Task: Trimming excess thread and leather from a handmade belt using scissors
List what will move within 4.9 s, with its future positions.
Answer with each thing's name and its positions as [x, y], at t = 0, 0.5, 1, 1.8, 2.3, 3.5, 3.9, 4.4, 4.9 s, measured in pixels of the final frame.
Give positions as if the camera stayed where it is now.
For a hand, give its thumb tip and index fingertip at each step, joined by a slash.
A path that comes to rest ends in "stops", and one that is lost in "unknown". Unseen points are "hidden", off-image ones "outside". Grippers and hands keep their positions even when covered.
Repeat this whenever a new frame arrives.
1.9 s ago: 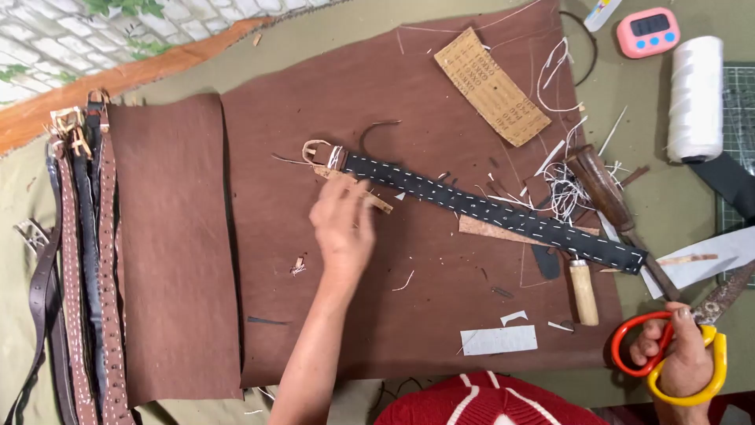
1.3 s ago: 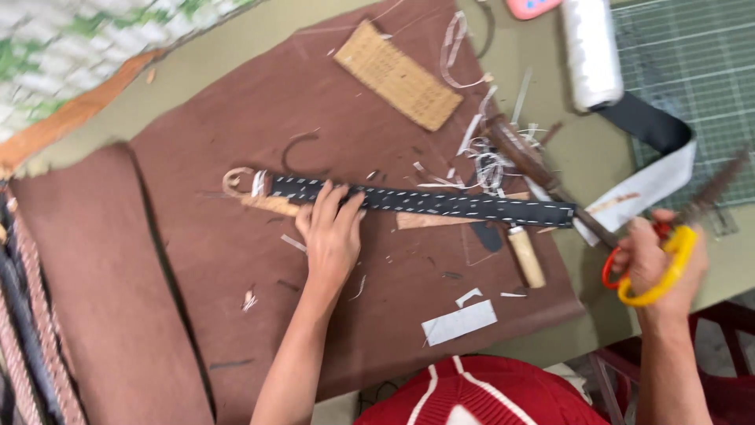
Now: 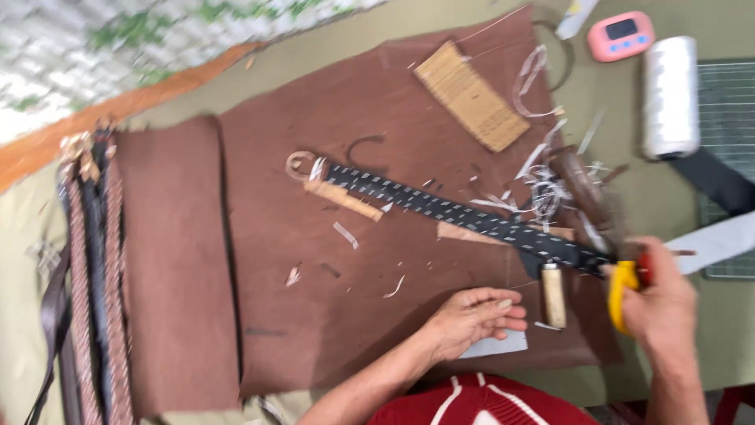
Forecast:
scissors with red and yellow handles: [622, 260] [590, 252] [628, 343] [676, 308] [636, 308] [485, 315] stops
short black and brown belt with white stitching: [454, 214] [450, 213] [462, 252] [465, 268] [447, 253] [476, 275] [471, 286] [469, 289] [463, 287]
left hand: [508, 305]/[519, 300] [498, 299]/[509, 296] [442, 230]/[448, 224] [310, 202]/[321, 187] [318, 191]/[338, 181] [396, 235]/[388, 210] [400, 238]/[398, 224] [403, 242]/[401, 230] [401, 250]/[397, 243]
right hand: [605, 271]/[626, 247] [597, 286]/[595, 243] [595, 367]/[606, 311] [643, 343]/[651, 301] [609, 329]/[622, 289] [504, 340]/[458, 315] [496, 337]/[458, 317] [496, 335]/[460, 321] [493, 332]/[461, 329]

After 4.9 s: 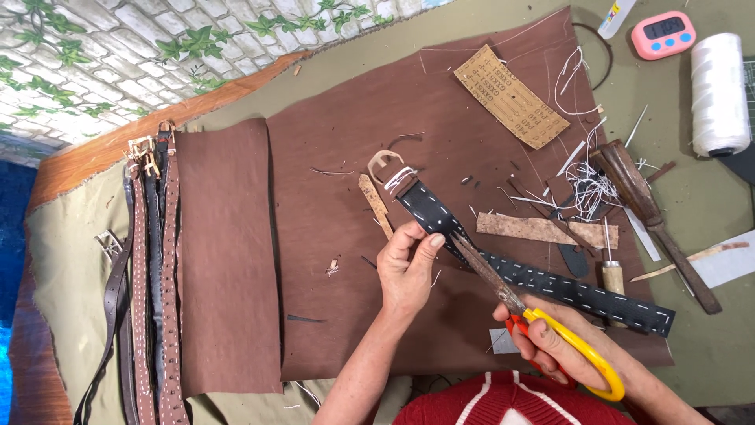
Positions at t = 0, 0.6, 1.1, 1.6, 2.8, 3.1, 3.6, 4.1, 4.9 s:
short black and brown belt with white stitching: [501, 269] [490, 289] [482, 297] [479, 300] [484, 291] [484, 285] [481, 284] [479, 287] [473, 282]
left hand: [438, 237]/[434, 231] [439, 239]/[441, 232] [441, 244]/[444, 239] [444, 246]/[449, 241] [446, 241]/[441, 227] [446, 244]/[443, 229] [444, 244]/[442, 231] [450, 245]/[446, 243] [431, 248]/[437, 253]
right hand: [529, 319]/[496, 319] [524, 321]/[502, 325] [523, 321]/[511, 337] [529, 319]/[521, 341] [547, 311]/[500, 323] [543, 312]/[502, 326] [520, 318]/[506, 326] [519, 314]/[512, 324] [497, 329]/[525, 317]

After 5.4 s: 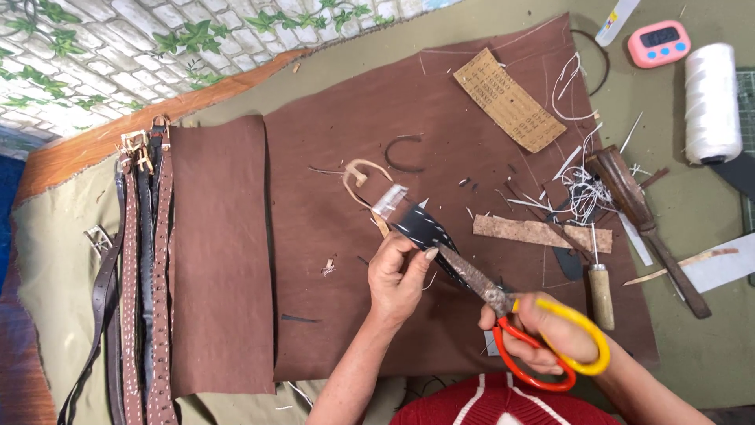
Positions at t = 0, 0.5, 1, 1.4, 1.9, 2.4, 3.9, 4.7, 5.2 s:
scissors with red and yellow handles: [505, 303] [500, 303] [500, 306] [504, 307] [504, 304] [522, 307] [508, 309] [514, 314] [518, 321]
short black and brown belt with white stitching: [460, 272] [479, 263] [488, 277] [487, 268] [491, 272] [488, 274] [493, 276] [474, 288] [460, 316]
left hand: [431, 250]/[425, 248] [433, 247]/[432, 248] [431, 252]/[434, 250] [428, 252]/[432, 252] [429, 247]/[433, 250] [421, 240]/[424, 247] [432, 242]/[432, 253] [426, 251]/[445, 235] [425, 264]/[435, 255]
right hand: [522, 301]/[483, 328] [487, 332]/[493, 297] [493, 324]/[479, 320] [528, 290]/[485, 329] [507, 314]/[484, 316] [558, 311]/[500, 327] [505, 314]/[497, 333] [524, 318]/[504, 341] [534, 320]/[511, 352]

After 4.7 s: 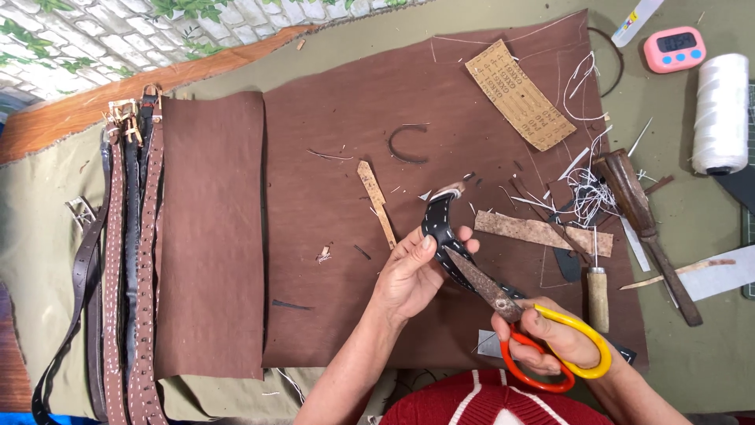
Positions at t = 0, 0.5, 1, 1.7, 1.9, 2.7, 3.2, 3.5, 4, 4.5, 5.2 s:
scissors with red and yellow handles: [514, 312] [518, 319] [523, 318] [522, 320] [521, 319] [515, 337] [513, 339] [513, 339] [513, 339] [543, 314] [528, 307]
short black and brown belt with white stitching: [478, 283] [462, 311] [454, 312] [454, 315] [455, 314] [453, 319] [451, 319] [452, 319] [451, 318] [453, 317] [459, 304]
left hand: [431, 243]/[451, 228] [429, 256]/[439, 247] [429, 246]/[439, 241] [438, 251]/[446, 245] [439, 252]/[448, 250] [436, 270]/[440, 267] [437, 270]/[445, 265] [437, 267]/[448, 262] [438, 269]/[451, 263] [438, 262]/[446, 259] [419, 241]/[410, 237]
right hand: [525, 316]/[502, 338] [536, 318]/[508, 349] [570, 318]/[503, 348] [582, 317]/[502, 355] [583, 311]/[504, 358] [565, 324]/[502, 370] [557, 330]/[501, 370] [550, 333]/[501, 370] [533, 347]/[500, 368] [607, 319]/[518, 343] [522, 337]/[498, 301]

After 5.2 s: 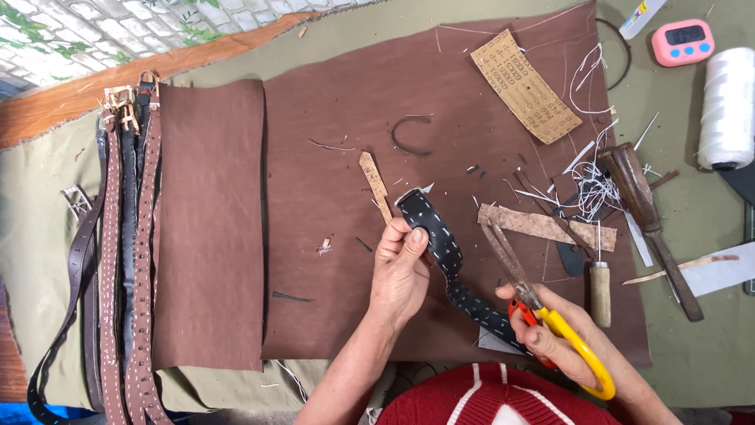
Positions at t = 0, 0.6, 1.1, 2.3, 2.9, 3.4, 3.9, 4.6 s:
scissors with red and yellow handles: [532, 301] [511, 301] [506, 300] [494, 305] [506, 307] [507, 310] [519, 303] [514, 308]
short black and brown belt with white stitching: [462, 297] [478, 257] [482, 251] [485, 258] [482, 266] [480, 269] [473, 273] [473, 262]
left hand: [422, 234]/[414, 230] [431, 226]/[423, 222] [433, 226]/[424, 225] [429, 235]/[419, 235] [434, 235]/[422, 228] [430, 237]/[425, 228] [427, 232]/[422, 221] [436, 235]/[432, 225]
right hand: [525, 332]/[501, 295] [522, 307]/[489, 323] [516, 308]/[484, 324] [487, 318]/[475, 324] [498, 326]/[489, 327] [499, 324]/[494, 331] [529, 311]/[506, 329] [555, 307]/[496, 335]

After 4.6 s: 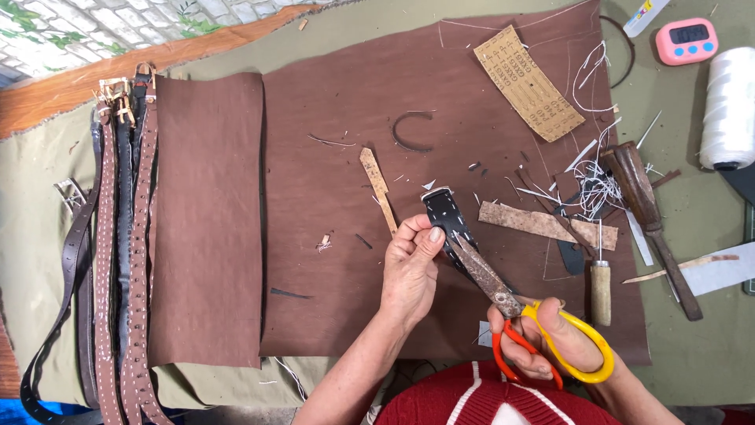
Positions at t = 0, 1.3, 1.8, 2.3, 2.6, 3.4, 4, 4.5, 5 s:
scissors with red and yellow handles: [516, 307] [505, 309] [512, 305] [511, 304] [516, 307] [531, 286] [603, 272] [586, 286] [568, 272]
short black and brown belt with white stitching: [474, 260] [478, 263] [472, 267] [469, 266] [464, 278] [465, 279] [198, 269] [420, 214] [446, 243]
left hand: [438, 233]/[433, 222] [430, 229]/[417, 201] [435, 232]/[419, 192] [437, 234]/[421, 196] [440, 240]/[418, 202] [421, 226]/[419, 206] [97, 253]/[70, 244] [465, 242]/[464, 198] [380, 324]/[355, 264]
right hand: [557, 306]/[496, 334] [536, 322]/[484, 328] [544, 315]/[489, 322] [538, 314]/[490, 322] [516, 317]/[505, 324] [544, 296]/[508, 305] [590, 277]/[575, 276] [567, 298]/[561, 293] [554, 279]/[544, 283]

